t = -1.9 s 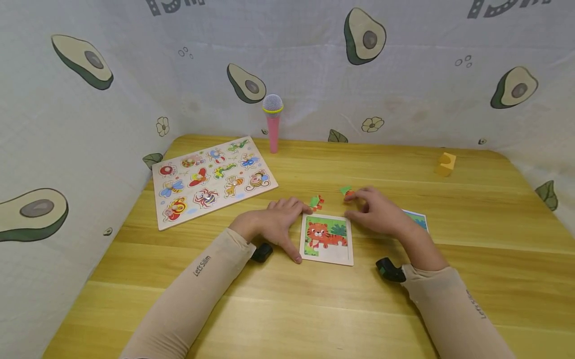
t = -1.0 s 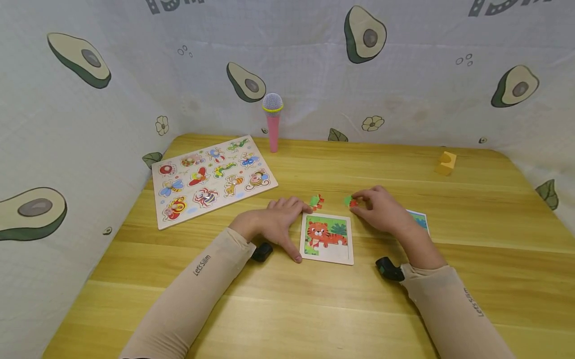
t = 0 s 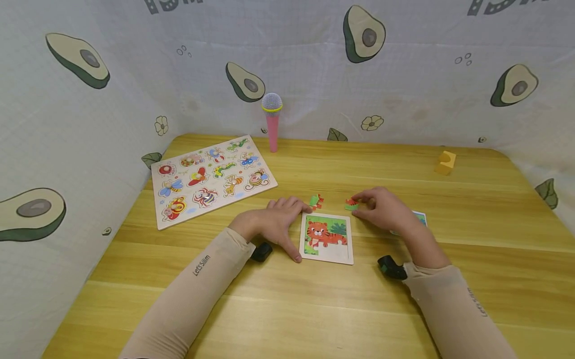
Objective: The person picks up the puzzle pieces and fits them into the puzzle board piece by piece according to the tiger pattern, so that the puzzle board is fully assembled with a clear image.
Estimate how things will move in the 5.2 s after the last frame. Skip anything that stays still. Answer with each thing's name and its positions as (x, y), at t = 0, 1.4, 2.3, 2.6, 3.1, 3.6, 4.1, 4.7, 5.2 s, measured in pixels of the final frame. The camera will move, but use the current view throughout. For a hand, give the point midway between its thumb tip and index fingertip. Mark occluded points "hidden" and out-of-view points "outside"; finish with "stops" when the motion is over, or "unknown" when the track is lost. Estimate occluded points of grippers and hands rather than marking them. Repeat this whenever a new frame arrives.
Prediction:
green and orange tiger puzzle piece: (351, 204) (342, 248) (341, 252) stops
left hand: (319, 236) (319, 235) (319, 235) (320, 235) (319, 236) (320, 236) (321, 236) (324, 208) (326, 199)
right hand: (363, 207) (360, 249) (354, 247) stops

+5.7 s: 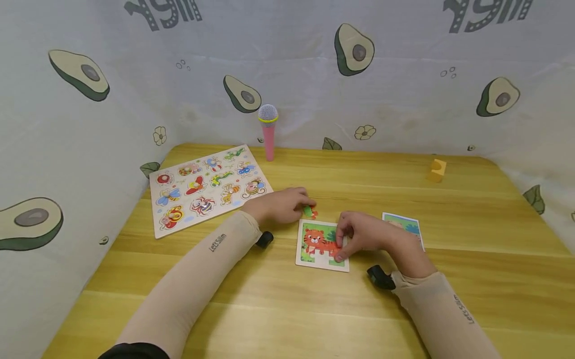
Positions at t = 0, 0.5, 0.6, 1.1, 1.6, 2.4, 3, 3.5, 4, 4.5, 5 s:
green and orange tiger puzzle piece: (310, 211) (306, 212) (306, 214) (301, 211) (310, 232) (320, 254) stops
left hand: (321, 210) (315, 213) (313, 215) (308, 214) (316, 234) (329, 261) stops

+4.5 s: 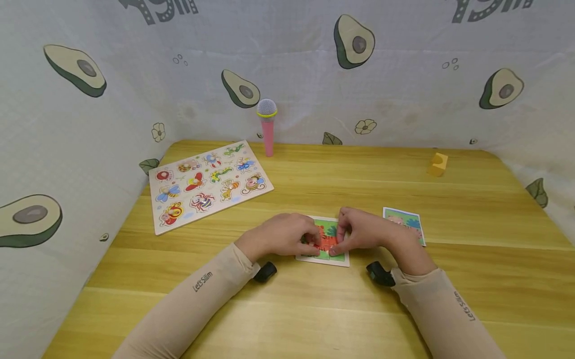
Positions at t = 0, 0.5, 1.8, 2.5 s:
left hand: (329, 254) (330, 253) (326, 237) (320, 233)

